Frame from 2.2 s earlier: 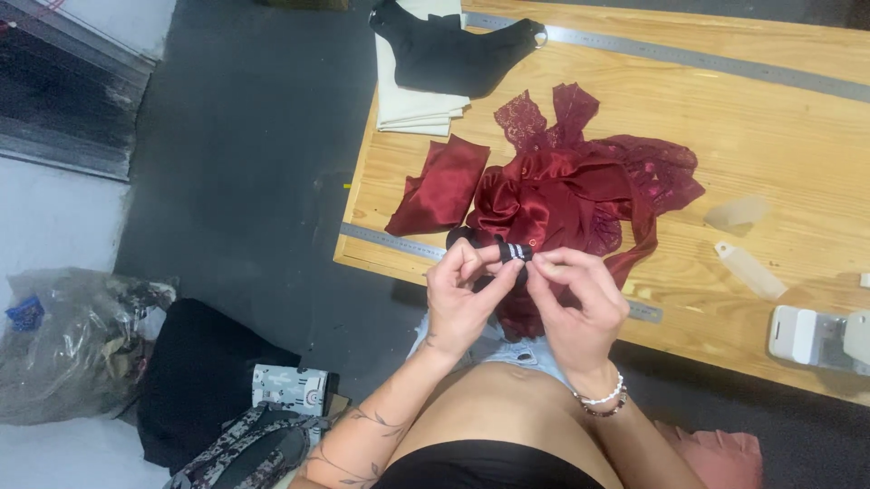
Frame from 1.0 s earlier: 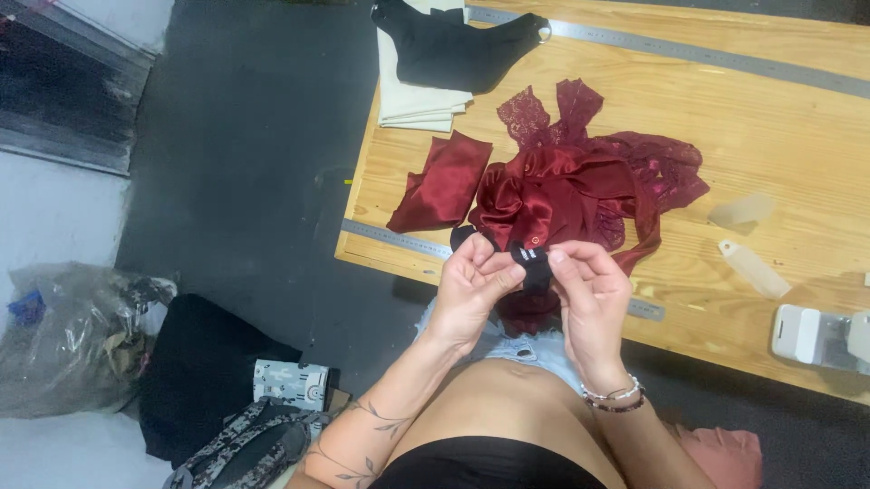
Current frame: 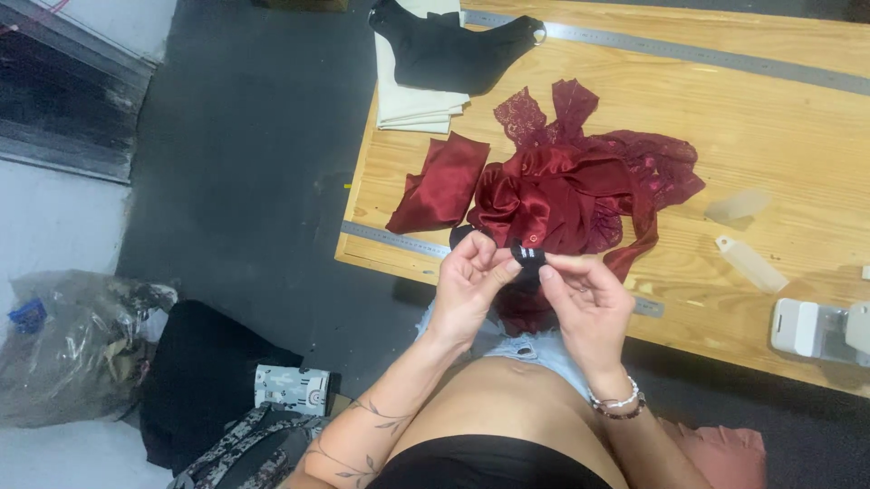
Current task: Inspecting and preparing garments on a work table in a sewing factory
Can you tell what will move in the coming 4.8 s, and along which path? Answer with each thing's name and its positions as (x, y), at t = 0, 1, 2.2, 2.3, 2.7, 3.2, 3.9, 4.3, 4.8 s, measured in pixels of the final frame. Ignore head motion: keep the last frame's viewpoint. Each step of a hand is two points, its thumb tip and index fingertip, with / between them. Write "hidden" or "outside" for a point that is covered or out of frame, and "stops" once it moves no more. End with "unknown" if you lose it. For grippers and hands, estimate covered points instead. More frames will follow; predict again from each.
black underwear with white-striped elastic straps: (517, 265) (527, 264) (556, 246) (551, 242) (546, 246) (565, 285) (555, 238) (542, 229) (545, 238)
left hand: (517, 260)/(488, 261) (537, 306)/(527, 250) (482, 280)/(484, 282) (485, 263)/(490, 264) (504, 254)/(509, 245) (533, 304)/(529, 314) (491, 278)/(513, 268) (528, 294)/(543, 269) (520, 267)/(542, 256)
right hand: (542, 272)/(551, 258) (565, 265)/(576, 229) (633, 243)/(670, 173) (608, 246)/(658, 175) (547, 267)/(565, 209) (608, 238)/(624, 210) (609, 213)/(630, 167) (550, 270)/(546, 249) (545, 309)/(531, 294)

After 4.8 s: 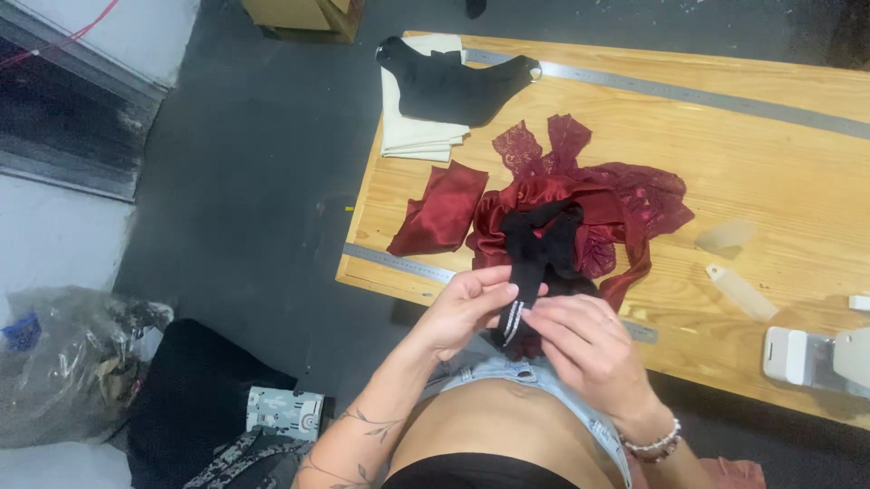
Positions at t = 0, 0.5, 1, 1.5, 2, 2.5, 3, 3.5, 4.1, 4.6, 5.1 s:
left hand: (518, 288)/(539, 278) (524, 282)/(547, 272) (514, 294)/(535, 276) (511, 334)/(536, 284) (515, 350)/(542, 275) (523, 334)/(535, 284) (516, 336)/(514, 276) (516, 325)/(509, 283) (492, 335)/(487, 291) (486, 332)/(484, 294) (497, 320)/(484, 290)
right hand: (541, 329)/(528, 314) (563, 343)/(522, 329) (552, 341)/(519, 332) (555, 345)/(525, 335) (542, 338)/(528, 331) (530, 331)/(522, 321) (533, 328)/(514, 319) (531, 324)/(511, 315) (529, 275)/(526, 271) (506, 312)/(487, 306) (498, 316)/(495, 302)

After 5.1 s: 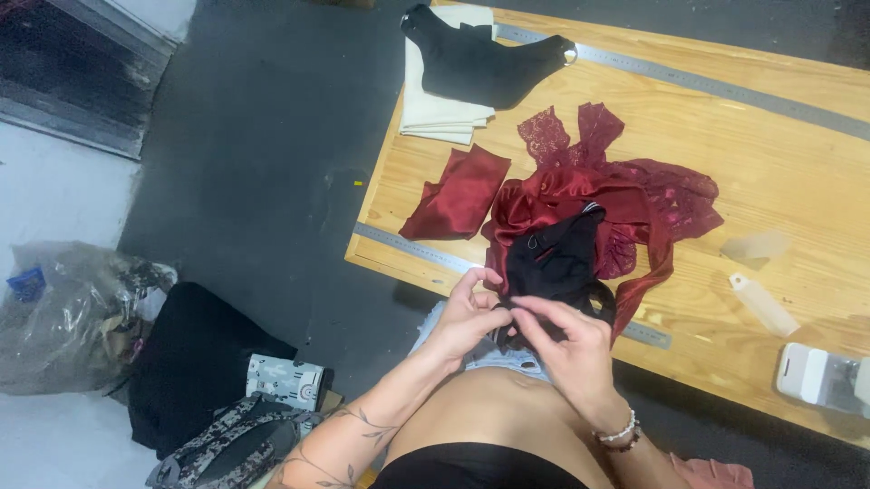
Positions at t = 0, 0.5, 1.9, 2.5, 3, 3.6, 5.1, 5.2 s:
left hand: (513, 317)/(501, 286) (517, 323)/(513, 291) (541, 330)/(520, 299) (535, 330)/(512, 298) (535, 325)/(509, 297) (529, 311)/(507, 284) (544, 318)/(543, 292) (543, 318)/(538, 290)
right hand: (518, 316)/(515, 301) (521, 310)/(522, 301) (540, 318)/(540, 306) (538, 324)/(531, 309) (538, 327)/(528, 305) (558, 320)/(529, 297) (553, 321)/(583, 312) (553, 319)/(581, 311)

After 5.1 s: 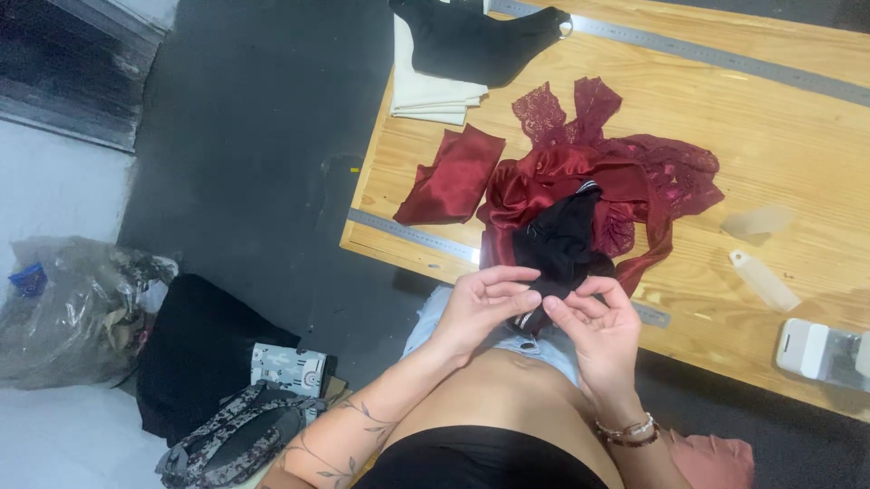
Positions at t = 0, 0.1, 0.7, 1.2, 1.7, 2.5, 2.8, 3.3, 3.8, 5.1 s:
left hand: (538, 302)/(537, 275) (537, 301)/(533, 274) (542, 314)/(527, 281) (521, 289)/(492, 268) (505, 259)/(470, 244) (565, 286)/(514, 267) (564, 284)/(513, 266) (564, 282)/(513, 267) (556, 284)/(509, 278) (550, 284)/(528, 273)
right hand: (548, 305)/(578, 295) (548, 302)/(577, 294) (548, 308)/(570, 297) (674, 298)/(686, 292) (640, 276)/(641, 280) (596, 289)/(609, 292) (590, 289)/(603, 298) (576, 285)/(584, 294) (566, 288)/(575, 299) (571, 288)/(577, 281)

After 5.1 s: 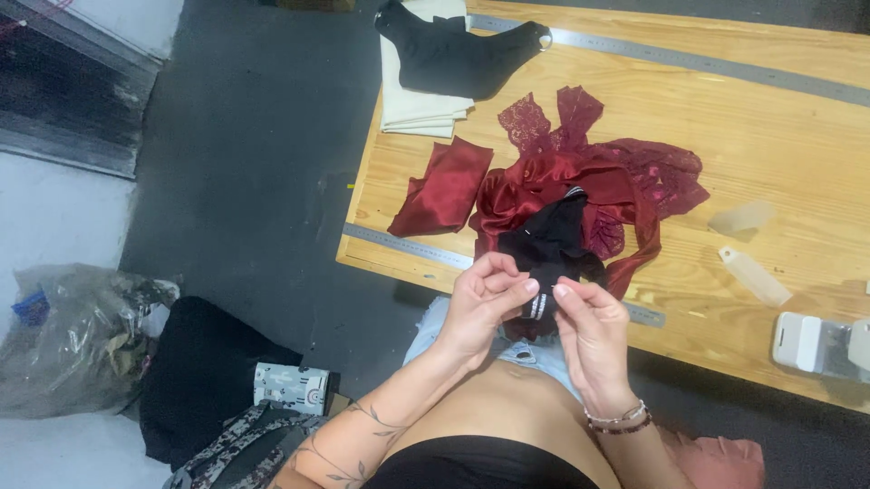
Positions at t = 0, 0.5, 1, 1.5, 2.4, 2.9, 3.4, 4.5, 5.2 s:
black underwear with white-striped elastic straps: (549, 254) (551, 256) (548, 256) (547, 255) (546, 249) (548, 248) (543, 277) (526, 216) (481, 231)
left hand: (536, 286)/(514, 276) (536, 291)/(522, 278) (542, 293)/(531, 279) (538, 296)/(528, 282) (535, 289)/(514, 258) (542, 301)/(524, 251) (513, 365)/(538, 330) (506, 236)/(543, 176) (462, 246)/(471, 218)
right hand: (558, 290)/(563, 282) (567, 291)/(574, 286) (566, 286)/(568, 279) (566, 293)/(565, 289) (568, 292)/(580, 267) (547, 300)/(568, 267) (573, 275)/(557, 251) (541, 281)/(585, 242) (494, 264)/(493, 253)

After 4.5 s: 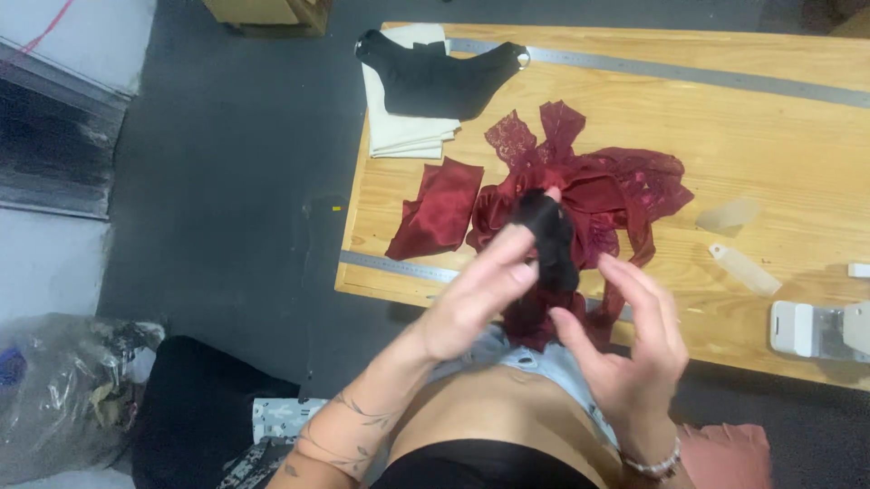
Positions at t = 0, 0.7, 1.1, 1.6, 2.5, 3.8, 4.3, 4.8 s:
black underwear with white-striped elastic straps: (546, 247) (495, 260) (475, 255) (481, 253) (483, 255) (470, 284) stops
left hand: (533, 271)/(556, 206) (482, 279)/(486, 250) (465, 289)/(467, 265) (473, 279)/(477, 260) (474, 295)/(507, 255) (435, 364)/(510, 292) (419, 314)/(499, 291) (408, 252)/(498, 270)
right hand: (561, 306)/(600, 265) (509, 290)/(505, 279) (488, 291)/(497, 286) (502, 294)/(506, 296) (567, 279)/(562, 268) (478, 364)/(459, 332) (477, 357)/(452, 334) (470, 362)/(443, 334)

